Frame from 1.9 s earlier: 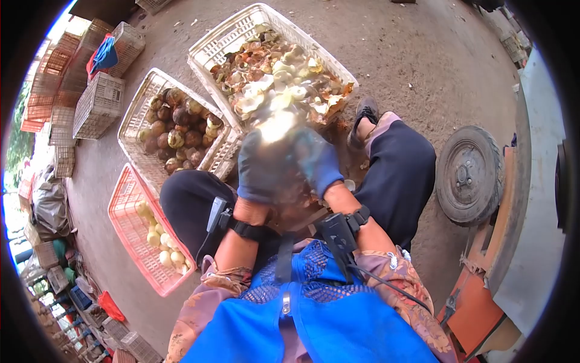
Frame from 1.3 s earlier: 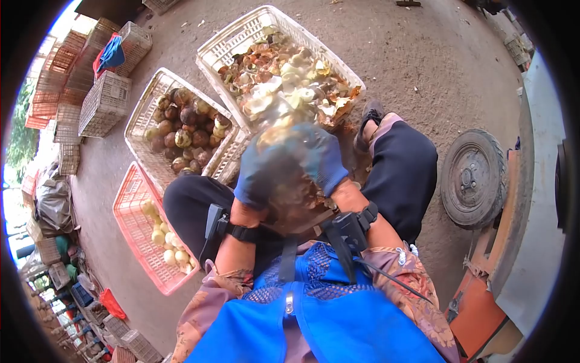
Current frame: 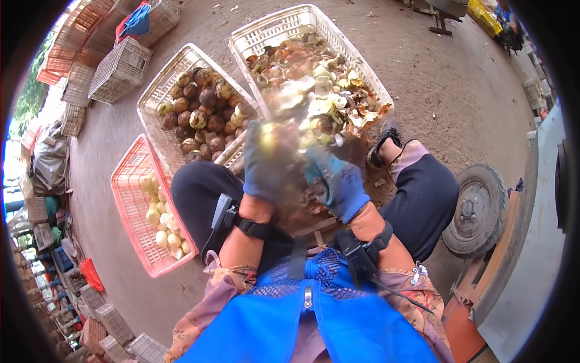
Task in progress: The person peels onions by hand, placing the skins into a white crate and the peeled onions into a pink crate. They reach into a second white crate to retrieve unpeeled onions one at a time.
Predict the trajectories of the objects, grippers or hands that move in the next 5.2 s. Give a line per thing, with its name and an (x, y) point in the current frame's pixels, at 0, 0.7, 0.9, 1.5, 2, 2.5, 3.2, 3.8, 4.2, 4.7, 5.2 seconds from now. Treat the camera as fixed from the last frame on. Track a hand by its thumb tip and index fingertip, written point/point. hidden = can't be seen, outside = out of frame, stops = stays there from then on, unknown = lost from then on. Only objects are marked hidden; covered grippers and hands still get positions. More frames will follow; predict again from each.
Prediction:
pale yellow onion: (276, 138) (285, 144) (288, 143) (294, 138) (292, 141) (290, 140) (287, 143) (291, 141) (289, 138) (292, 142) (294, 138)
left hand: (262, 128)/(283, 129) (285, 136)/(280, 127) (274, 131)/(280, 126) (290, 132)/(288, 121) (283, 132)/(291, 128) (280, 129)/(282, 128) (271, 129)/(279, 127) (276, 129)/(284, 125) (271, 129)/(285, 128) (277, 128)/(283, 127) (281, 131)/(294, 129)
right hand: (310, 173)/(306, 153) (300, 167)/(305, 163) (295, 167)/(303, 159) (309, 155)/(311, 154) (307, 171)/(310, 166) (299, 164)/(302, 159) (305, 164)/(308, 156) (303, 165)/(306, 159) (301, 159)/(310, 152) (302, 163)/(311, 151) (302, 158)/(304, 151)

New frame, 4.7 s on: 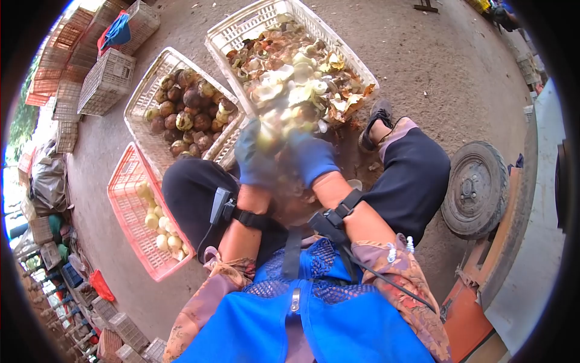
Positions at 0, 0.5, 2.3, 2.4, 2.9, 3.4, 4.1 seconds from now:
pale yellow onion: (271, 134) (275, 130) (267, 121) (274, 128) (269, 127) (284, 138) (277, 135)
left hand: (254, 122)/(261, 120) (257, 125)/(271, 121) (256, 126)/(269, 114) (257, 131)/(273, 120) (255, 135)/(262, 130) (283, 152)/(283, 144) (286, 143)/(284, 138)
right hand: (287, 154)/(295, 140) (287, 149)/(289, 141) (308, 121)/(305, 117) (296, 137)/(291, 131) (303, 144)/(299, 129) (314, 134)/(311, 115) (309, 144)/(304, 127)

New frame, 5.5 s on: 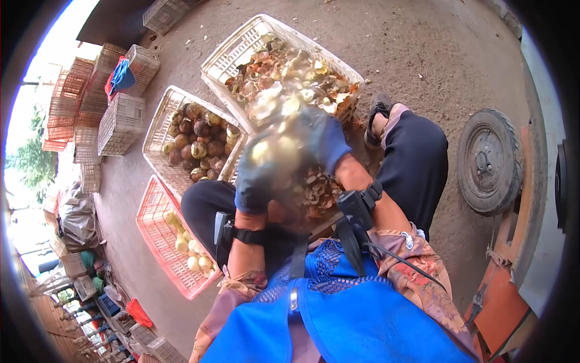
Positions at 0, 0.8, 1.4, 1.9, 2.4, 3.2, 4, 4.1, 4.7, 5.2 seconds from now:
pale yellow onion: (275, 150) (273, 144) (266, 139) (260, 139) (261, 139) (262, 149) (266, 167) (265, 169) (274, 170) (255, 152)
left hand: (281, 160)/(271, 137) (277, 160)/(271, 136) (276, 154)/(264, 134) (266, 155)/(256, 136) (262, 151)/(253, 136) (273, 156)/(259, 136) (279, 184)/(258, 154) (280, 185)/(257, 154) (285, 190)/(262, 156) (258, 168)/(248, 144)
right hand: (298, 121)/(298, 117) (298, 135)/(295, 137) (283, 154)/(279, 156) (277, 160)/(281, 172) (282, 163)/(282, 167) (289, 157)/(291, 165) (286, 169)/(285, 143) (282, 171)/(279, 147) (291, 161)/(290, 155) (308, 128)/(305, 118)

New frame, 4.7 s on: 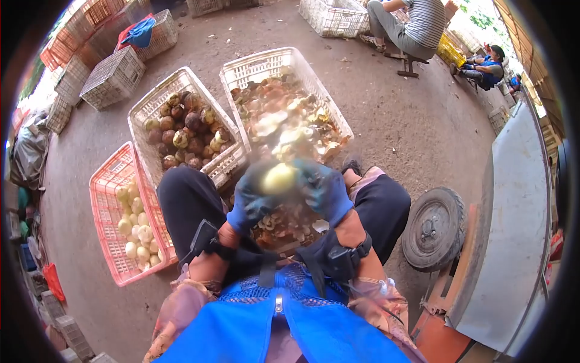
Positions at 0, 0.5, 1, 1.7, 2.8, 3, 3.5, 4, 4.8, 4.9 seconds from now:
pale yellow onion: (279, 178) (264, 158) (279, 154) (267, 163) (272, 166) (275, 168) (288, 180) (283, 173) (286, 164) (286, 165)
left hand: (283, 197)/(273, 163) (263, 173)/(261, 150) (279, 169)/(271, 140) (277, 170)/(268, 158) (284, 177)/(272, 159) (281, 179)/(271, 156) (286, 186)/(286, 164) (288, 186)/(275, 159) (288, 177)/(279, 154) (289, 177)/(281, 154)
right hand: (297, 176)/(297, 171) (310, 157)/(309, 149) (288, 165)/(290, 142) (294, 180)/(292, 157) (296, 187)/(296, 179) (302, 182)/(303, 178) (298, 178)/(295, 167) (304, 170)/(305, 160) (300, 172)/(297, 171) (299, 172)/(297, 171)

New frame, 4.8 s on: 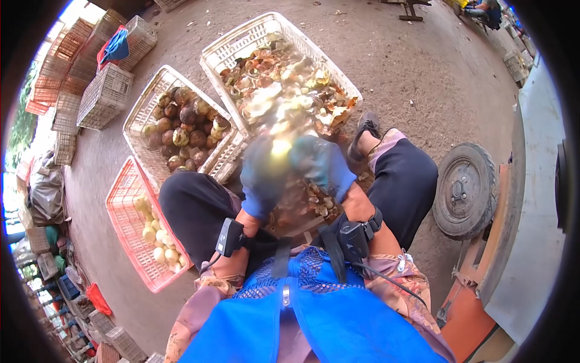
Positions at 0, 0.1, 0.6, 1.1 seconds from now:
left hand: (287, 163)/(269, 141) (288, 163)/(270, 142) (285, 173)/(263, 145) (284, 178)/(273, 146)
right hand: (298, 156)/(295, 156) (298, 156)/(295, 156) (307, 140)/(305, 139) (298, 151)/(294, 153)

